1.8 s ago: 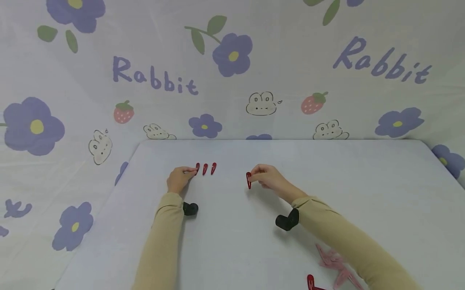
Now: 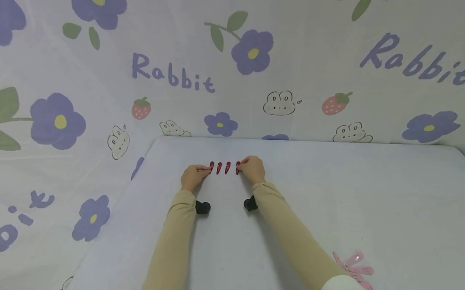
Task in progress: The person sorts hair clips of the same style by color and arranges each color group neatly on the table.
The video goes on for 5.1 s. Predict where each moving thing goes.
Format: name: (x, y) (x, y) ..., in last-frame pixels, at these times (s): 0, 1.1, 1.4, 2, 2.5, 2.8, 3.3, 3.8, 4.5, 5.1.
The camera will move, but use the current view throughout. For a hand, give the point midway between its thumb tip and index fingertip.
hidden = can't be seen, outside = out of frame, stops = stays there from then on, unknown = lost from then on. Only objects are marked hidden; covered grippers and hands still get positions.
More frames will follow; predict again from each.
right hand: (243, 164) (243, 159) (245, 161) (251, 154) (273, 159) (294, 170) (331, 212) (330, 261) (322, 275) (322, 274)

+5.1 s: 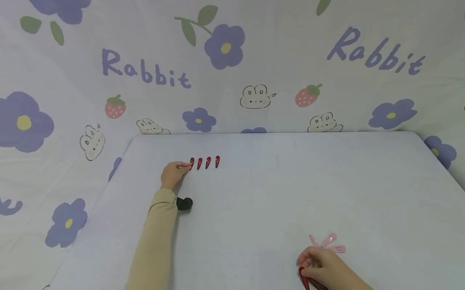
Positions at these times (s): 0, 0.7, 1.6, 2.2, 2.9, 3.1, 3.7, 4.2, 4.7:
red snap hair clip: (304, 278) (304, 257) (282, 220) (259, 181) (235, 163) (232, 163) (227, 161) stops
right hand: (298, 257) (300, 240) (283, 211) (262, 175) (240, 160) (237, 159) (232, 158) stops

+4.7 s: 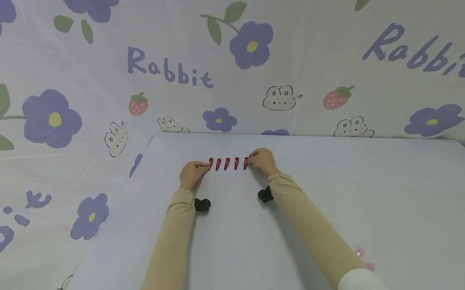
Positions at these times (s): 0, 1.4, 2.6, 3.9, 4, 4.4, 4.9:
right hand: (251, 159) (278, 172) (327, 256) outside outside (344, 287) (347, 278)

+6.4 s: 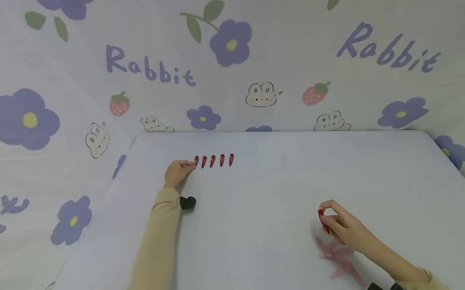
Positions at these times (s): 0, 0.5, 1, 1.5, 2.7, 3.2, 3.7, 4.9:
red snap hair clip: (324, 222) (298, 188) (281, 169) (262, 162) (244, 160) stops
right hand: (316, 208) (295, 179) (280, 163) (263, 157) (248, 157) (246, 157) (244, 156) (318, 187)

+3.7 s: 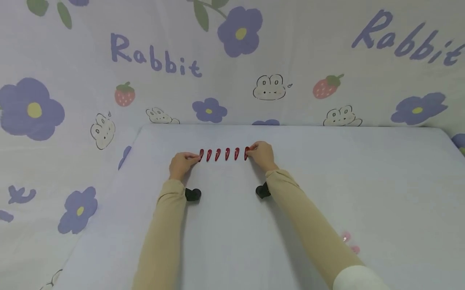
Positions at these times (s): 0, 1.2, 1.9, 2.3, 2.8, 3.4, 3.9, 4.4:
pink snap hair clip: (328, 244) (328, 244) (328, 244) (329, 245) (327, 245) (331, 243) (320, 222) (313, 221)
left hand: (207, 157) (203, 153) (261, 179) (321, 230) (327, 232) (327, 231) (319, 217) (312, 214)
right hand: (250, 151) (326, 185) (342, 225) (338, 228) stops

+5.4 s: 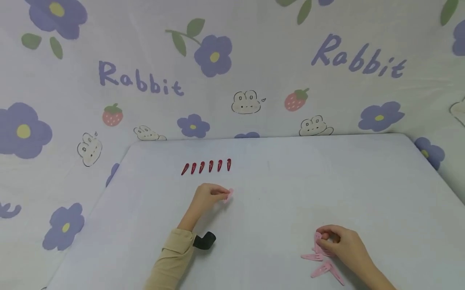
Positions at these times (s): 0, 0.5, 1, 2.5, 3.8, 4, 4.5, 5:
pink snap hair clip: (228, 196) (187, 192) (177, 190) (179, 188) stops
pink snap hair clip: (318, 241) (318, 241) (317, 241) (319, 238) (276, 206) (257, 198) (229, 190) (205, 189)
left hand: (234, 189) (196, 186) (189, 186) stops
right hand: (313, 228) (313, 228) (312, 229) (316, 223) (275, 197) (259, 190) (232, 184) (210, 183)

